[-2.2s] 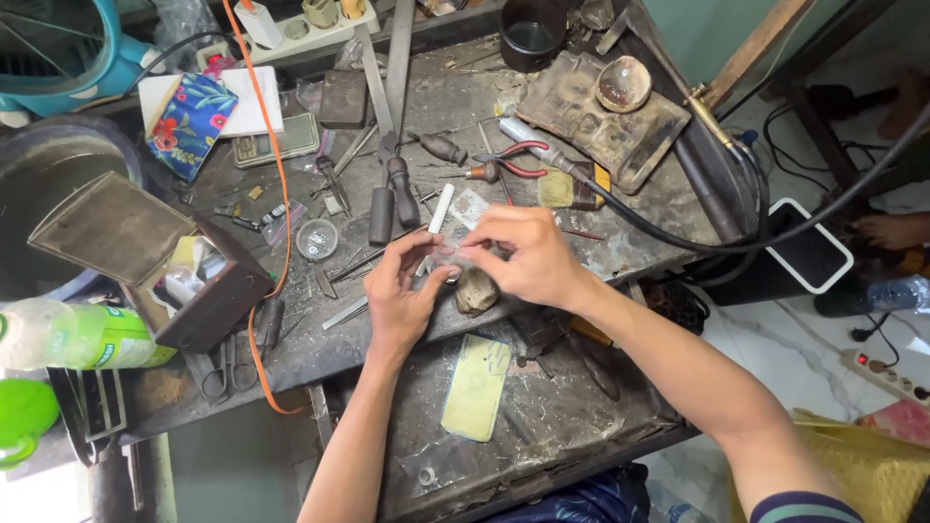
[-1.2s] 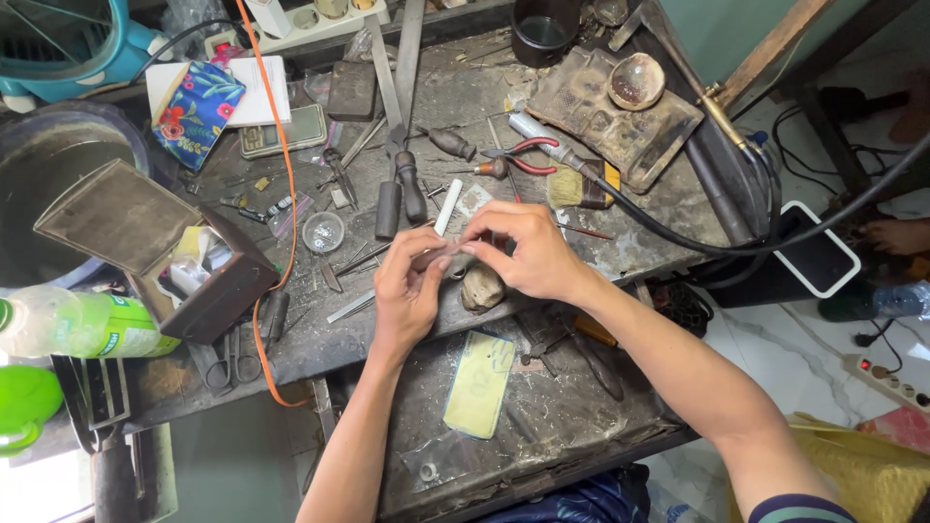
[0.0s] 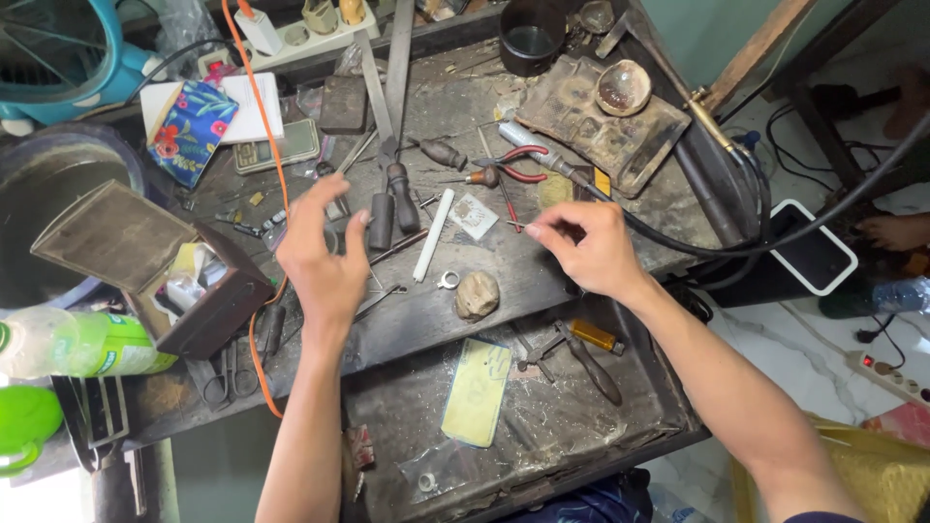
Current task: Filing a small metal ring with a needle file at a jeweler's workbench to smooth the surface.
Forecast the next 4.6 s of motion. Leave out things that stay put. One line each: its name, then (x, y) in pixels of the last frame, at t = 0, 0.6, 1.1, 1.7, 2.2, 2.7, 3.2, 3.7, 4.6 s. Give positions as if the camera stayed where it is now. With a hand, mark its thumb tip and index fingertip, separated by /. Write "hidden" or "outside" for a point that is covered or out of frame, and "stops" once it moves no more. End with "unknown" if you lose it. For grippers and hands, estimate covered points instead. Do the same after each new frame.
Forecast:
small silver ring: (448, 279) (451, 279) (451, 271) (484, 275) (488, 279) (490, 279) (494, 287) stops
needle file: (497, 174) (497, 174) (492, 167) (488, 173) (494, 261) (502, 277) (503, 290) (488, 278) (482, 274)
small clear plastic bag: (390, 243) (343, 226) stops
left hand: (360, 205)/(348, 184) (447, 293)/(455, 276) (463, 288)/(456, 261) (487, 287)/(482, 260) (485, 290)/(494, 262) (488, 290)/(495, 262) (491, 299)/(498, 282) (491, 297)/(498, 276) (492, 299)/(500, 274)
right hand: (532, 226)/(533, 230) (553, 239)/(546, 218) (512, 212)/(510, 202) (511, 201)/(500, 198) (537, 282)/(518, 273) (539, 299)/(517, 289) (544, 329)/(520, 316) (526, 309)/(501, 301) (523, 303)/(499, 301)

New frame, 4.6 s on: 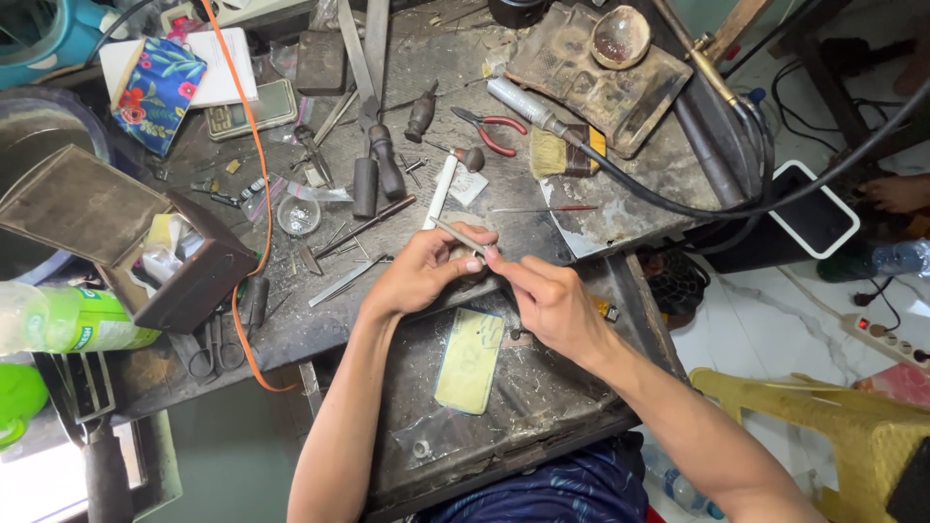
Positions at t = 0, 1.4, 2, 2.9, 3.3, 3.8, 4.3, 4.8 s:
needle file: (465, 240) (466, 240) (490, 258) (475, 246) (472, 243) (478, 246) (490, 256) (499, 264)
right hand: (514, 272)/(489, 269) (515, 272)/(491, 270) (534, 292)/(510, 289) (522, 283)/(495, 281) (516, 277)/(492, 277) (521, 282)/(498, 282) (533, 291)/(509, 288) (539, 299)/(520, 301)

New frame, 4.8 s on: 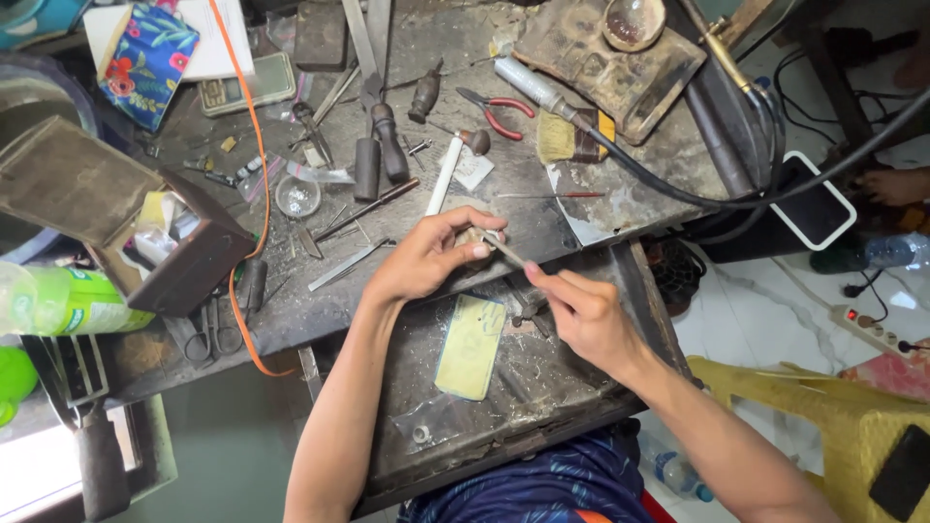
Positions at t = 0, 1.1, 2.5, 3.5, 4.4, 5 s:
needle file: (506, 251) (491, 236) (483, 227) (482, 226) (489, 236) (511, 240)
right hand: (545, 288)/(525, 289) (531, 271)/(511, 273) (524, 260)/(502, 260) (523, 263)/(501, 263) (526, 272)/(504, 274) (553, 276)/(529, 265)

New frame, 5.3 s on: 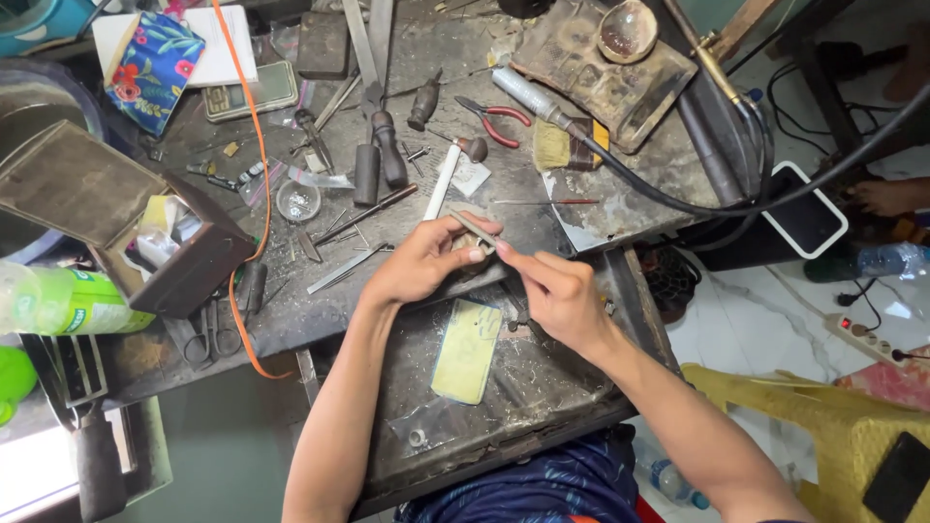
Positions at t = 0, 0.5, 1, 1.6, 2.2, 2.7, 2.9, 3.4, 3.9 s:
needle file: (478, 231) (471, 227) (476, 227) (500, 254) (476, 229) (469, 224) (500, 253) (504, 256) (494, 242)
right hand: (524, 264)/(497, 256) (516, 258)/(492, 253) (522, 263)/(498, 255) (540, 283)/(516, 274) (523, 262)/(498, 255) (516, 253)/(488, 245) (546, 288)/(520, 275) (549, 290)/(524, 281) (532, 273)/(509, 265)

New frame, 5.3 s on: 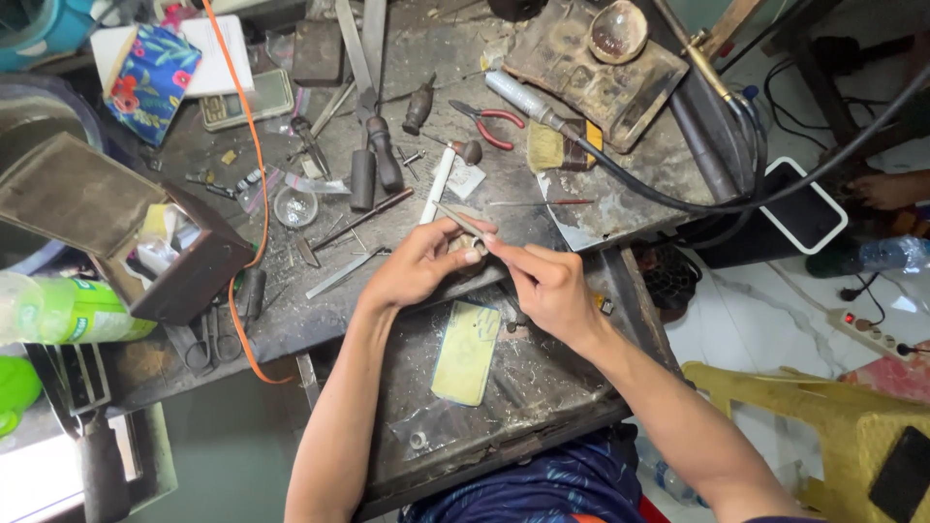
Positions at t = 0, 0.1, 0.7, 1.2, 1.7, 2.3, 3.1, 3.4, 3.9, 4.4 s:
needle file: (465, 225) (479, 235) (495, 253) (474, 234) (469, 230) (498, 258) (490, 252) (468, 228) (473, 230) (491, 248)
right hand: (508, 254)/(485, 247) (520, 267)/(497, 261) (538, 288)/(513, 277) (521, 268)/(495, 256) (518, 262)/(489, 254) (543, 292)/(517, 280) (534, 285)/(509, 275) (513, 261)/(488, 253) (520, 267)/(494, 255) (533, 285)/(507, 273)

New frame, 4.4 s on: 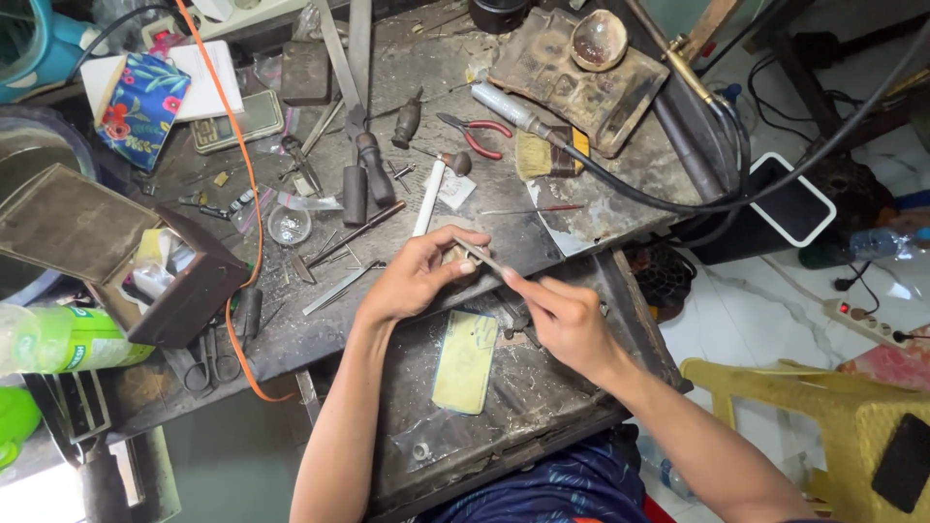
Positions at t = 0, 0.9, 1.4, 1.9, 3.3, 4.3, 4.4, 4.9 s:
small silver ring: (474, 257) (470, 256) (468, 261) (460, 245) stops
needle file: (484, 259) (489, 243) (490, 233) (493, 266) (464, 246) (461, 246) (450, 233) (460, 251)
left hand: (475, 266)/(487, 233) (478, 269)/(483, 239) (486, 278)/(470, 259) (462, 257)/(450, 226) (460, 253)/(446, 229) (460, 252)/(445, 236) stops
right hand: (528, 293)/(501, 282) (501, 259)/(490, 238) (521, 269)/(506, 254) (523, 302)/(511, 287) (501, 298)/(481, 281) (501, 300)/(479, 284) (490, 279)/(467, 264) (499, 303)/(479, 286)

